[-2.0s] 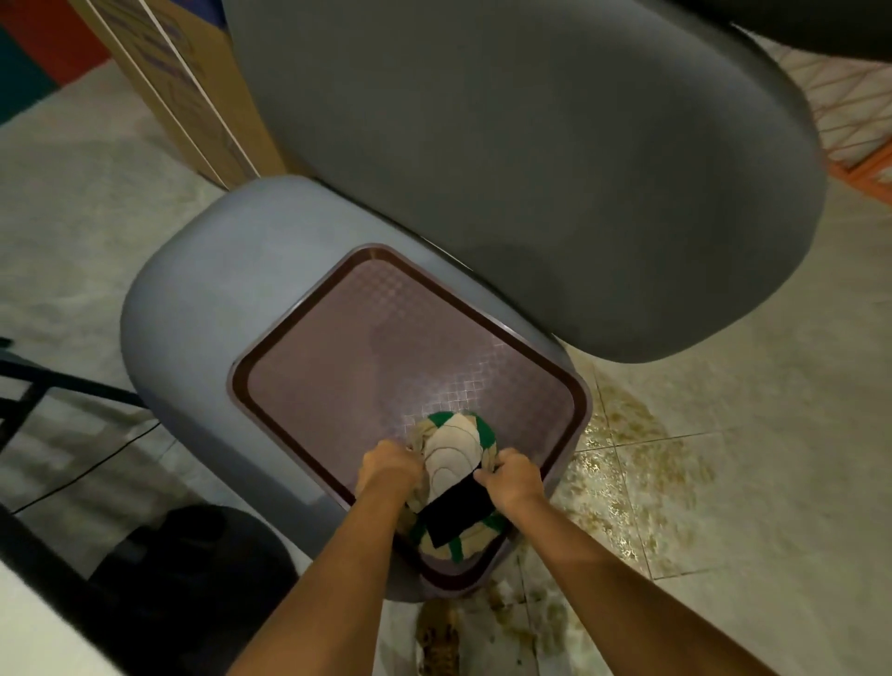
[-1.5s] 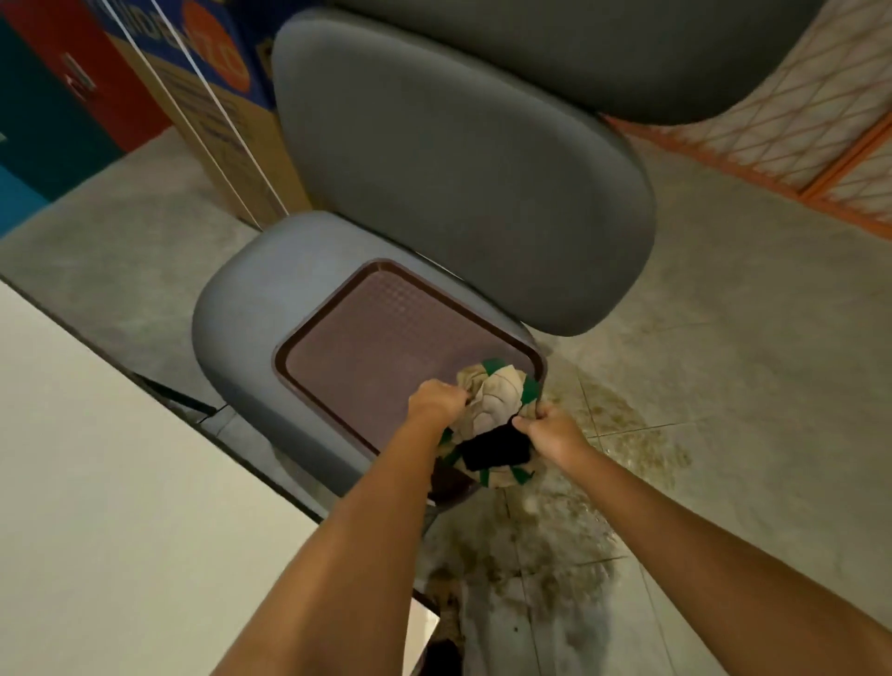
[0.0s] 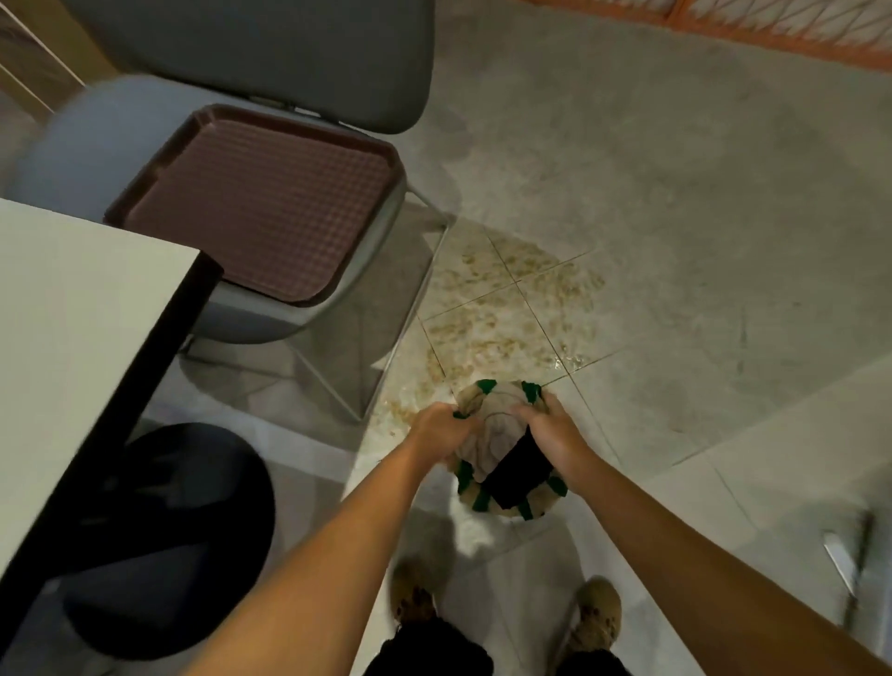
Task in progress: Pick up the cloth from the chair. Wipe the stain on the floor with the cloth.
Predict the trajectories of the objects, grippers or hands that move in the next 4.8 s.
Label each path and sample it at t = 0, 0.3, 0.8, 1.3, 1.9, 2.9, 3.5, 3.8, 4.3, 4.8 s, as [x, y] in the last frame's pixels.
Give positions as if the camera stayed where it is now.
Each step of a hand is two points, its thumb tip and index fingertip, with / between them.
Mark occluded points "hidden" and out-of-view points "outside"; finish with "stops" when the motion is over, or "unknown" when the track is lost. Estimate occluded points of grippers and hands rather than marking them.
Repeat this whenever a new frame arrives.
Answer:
green, beige and black cloth: [505, 449] [502, 436] [494, 433] [533, 474] [519, 495] [522, 485] [496, 482] [481, 475] [470, 483] [472, 476]
left hand: [484, 415]/[476, 433] [487, 417]/[481, 424] [496, 414]/[488, 415] [469, 439]/[466, 432] [415, 491]/[384, 471] [419, 472]/[384, 449] [418, 478]/[376, 453] [420, 476]/[377, 452] [413, 477]/[378, 452] [400, 473]/[366, 448]
right hand: [511, 405]/[517, 392] [487, 421]/[505, 397] [475, 429]/[497, 396] [529, 455]/[535, 447] [502, 485]/[511, 469] [515, 463]/[517, 458] [478, 477]/[483, 461] [466, 469]/[462, 456] [454, 478]/[450, 463] [457, 465]/[456, 452]

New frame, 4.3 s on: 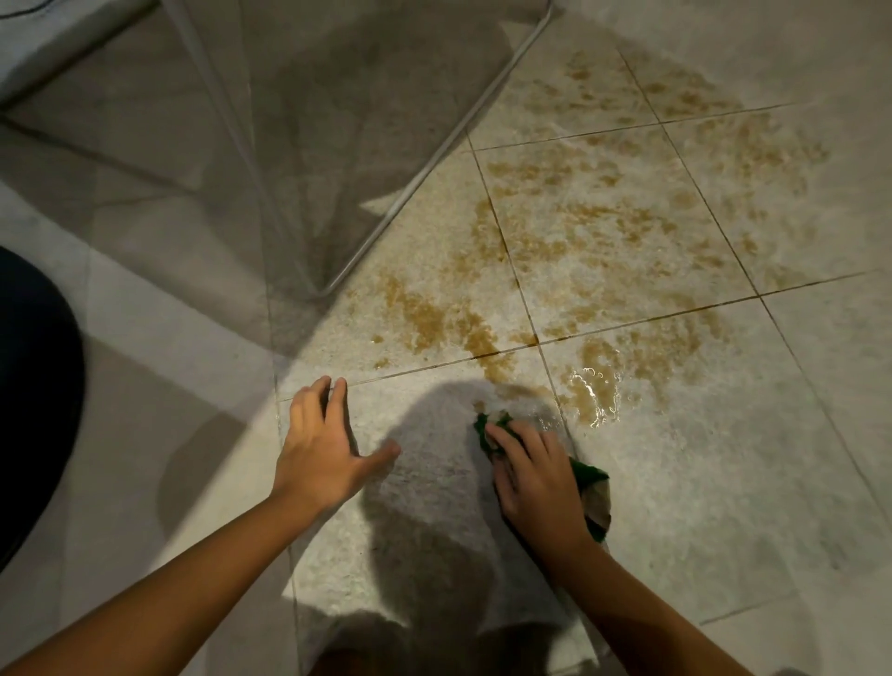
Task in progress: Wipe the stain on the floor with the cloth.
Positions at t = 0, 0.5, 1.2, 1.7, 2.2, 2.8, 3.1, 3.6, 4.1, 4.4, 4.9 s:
green, beige and black cloth: [544, 474] [549, 459] [527, 424] [492, 400] [468, 408] [510, 389] [468, 395] [501, 378] [450, 362] [482, 364] [461, 351]
left hand: [406, 436]/[337, 368] [378, 422]/[314, 354] [377, 409]/[308, 340] [376, 408]/[309, 339] [378, 405]/[309, 342] [373, 404]/[305, 333] [367, 395]/[305, 334] [369, 391]/[309, 330] [360, 385]/[303, 324] [358, 375]/[301, 314] [361, 374]/[310, 306]
right hand: [498, 456]/[494, 423] [510, 428]/[508, 402] [487, 394]/[485, 372] [452, 375]/[444, 352] [422, 400]/[413, 374] [472, 361]/[468, 339] [422, 381]/[416, 354] [463, 349]/[457, 331] [412, 347]/[401, 328] [444, 341]/[439, 324] [426, 347]/[415, 318]

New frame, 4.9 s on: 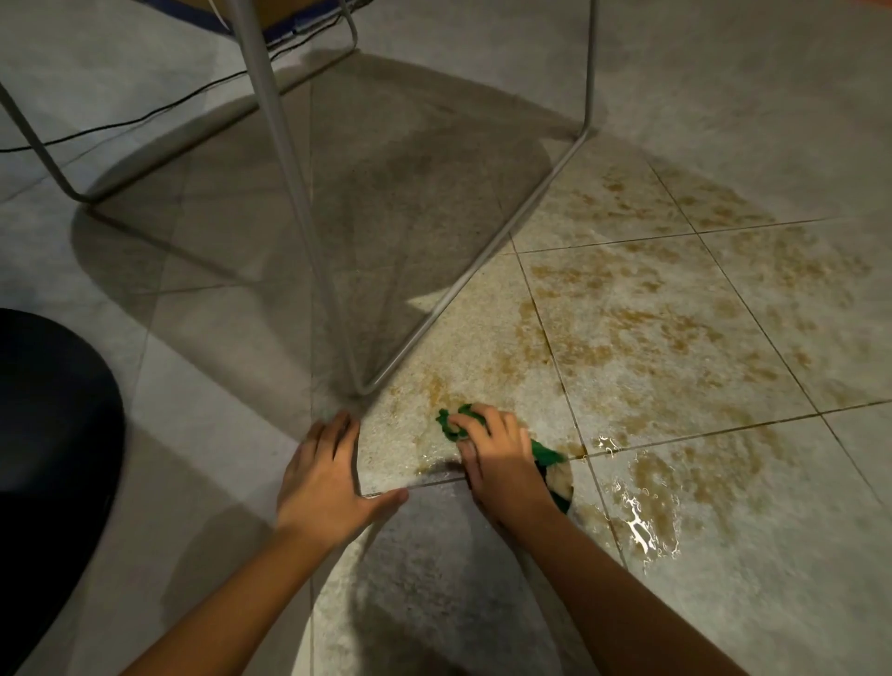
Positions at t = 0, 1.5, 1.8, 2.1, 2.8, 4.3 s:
green, beige and black cloth: [505, 459] [468, 479] [481, 423] [463, 461] [465, 450] [516, 489]
left hand: [408, 491]/[352, 402] [406, 489]/[352, 405] [397, 480]/[352, 404] [372, 476]/[331, 397] [371, 477]/[335, 396] [438, 499]/[397, 419]
right hand: [466, 451]/[457, 420] [424, 479]/[409, 453] [445, 402]/[435, 383] [419, 456]/[410, 427] [422, 447]/[414, 407] [466, 486]/[477, 447]

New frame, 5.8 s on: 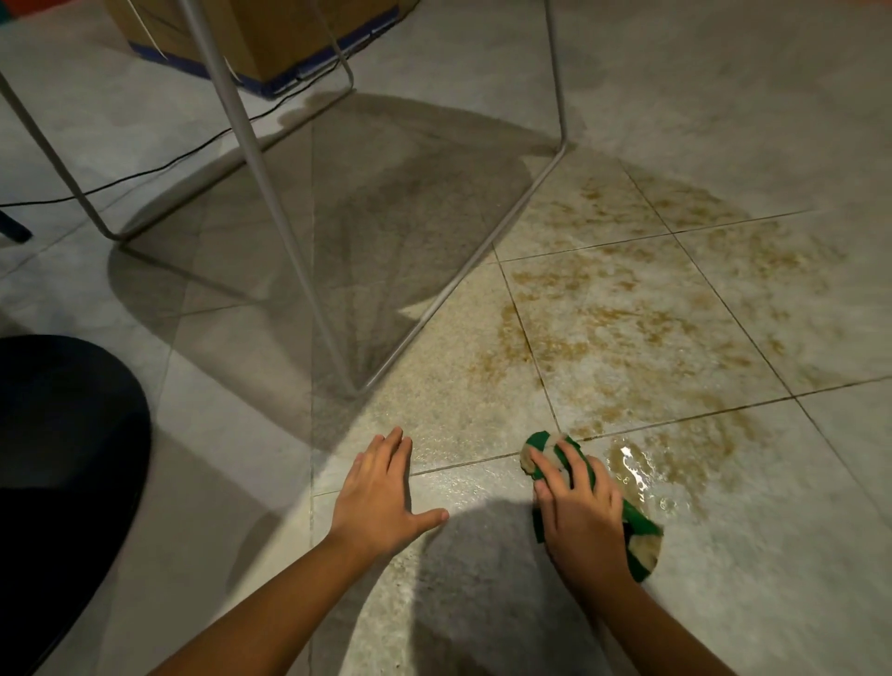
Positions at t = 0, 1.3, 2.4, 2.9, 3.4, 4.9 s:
green, beige and black cloth: [591, 505] [609, 514] [653, 543] [635, 498] [635, 536] [692, 537]
left hand: [452, 501]/[406, 421] [507, 527]/[466, 434] [535, 536]/[476, 429] [524, 495]/[492, 417] [539, 503]/[496, 418] [543, 483]/[489, 401]
right hand: [544, 477]/[543, 453] [555, 486]/[552, 461] [606, 497]/[604, 481] [589, 479]/[581, 450] [589, 497]/[578, 483] [643, 494]/[646, 469]

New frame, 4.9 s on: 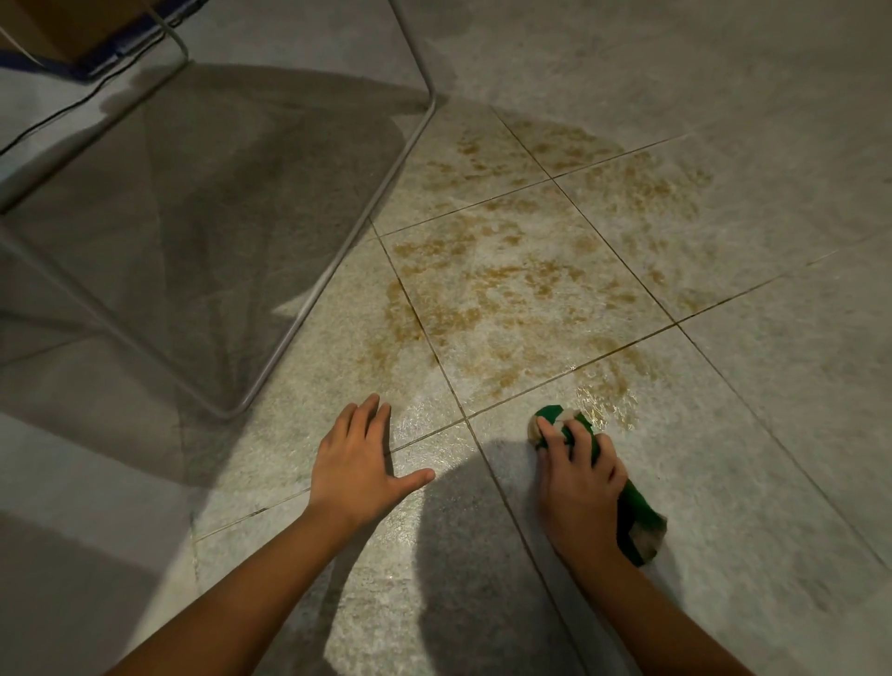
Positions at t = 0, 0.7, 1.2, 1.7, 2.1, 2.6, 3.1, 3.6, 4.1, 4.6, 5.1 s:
green, beige and black cloth: [596, 484] [628, 487] [667, 481] [649, 472] [612, 443] [564, 450] [532, 418] [541, 380] [499, 382] [469, 383] [441, 388]
left hand: [441, 469]/[384, 391] [434, 465]/[385, 391] [432, 465]/[385, 390] [427, 444]/[366, 375] [427, 444]/[365, 373] [429, 438]/[369, 374] [432, 438]/[366, 373] [425, 442]/[346, 389] [392, 455]/[320, 405] [371, 443]/[301, 394] [374, 440]/[304, 395]
right hand: [547, 453]/[549, 426] [577, 451]/[581, 429] [618, 437]/[626, 415] [598, 431]/[602, 409] [576, 404]/[585, 394] [519, 456]/[518, 421] [479, 416]/[470, 401] [508, 406]/[462, 389] [448, 386]/[435, 385] [430, 407]/[415, 388] [396, 403]/[386, 388]

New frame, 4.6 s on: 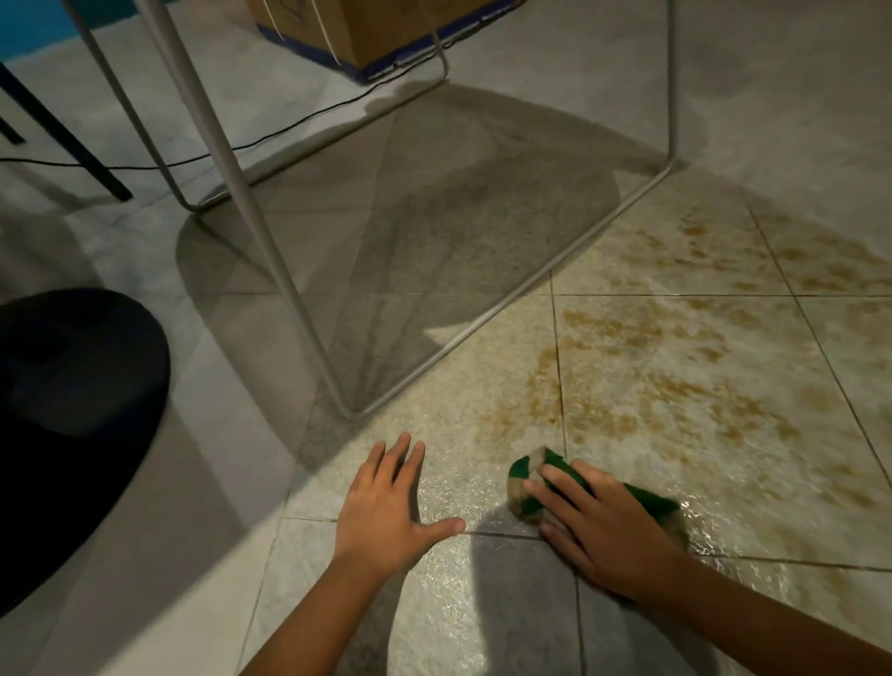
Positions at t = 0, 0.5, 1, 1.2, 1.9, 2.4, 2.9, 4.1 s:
green, beige and black cloth: [594, 505] [558, 493] [558, 443] [545, 470] [583, 459] [578, 434] [560, 445] [569, 414]
left hand: [465, 529]/[418, 426] [470, 529]/[420, 428] [465, 514]/[419, 427] [465, 513]/[418, 427] [467, 511]/[420, 426] [511, 505]/[452, 416] [505, 491]/[445, 403] [506, 491]/[447, 403]
right hand: [538, 509]/[529, 474] [504, 485]/[499, 459] [510, 427]/[513, 404] [493, 450]/[494, 433] [533, 429]/[542, 409] [531, 412]/[534, 391] [509, 432]/[509, 406] [526, 396]/[528, 377]

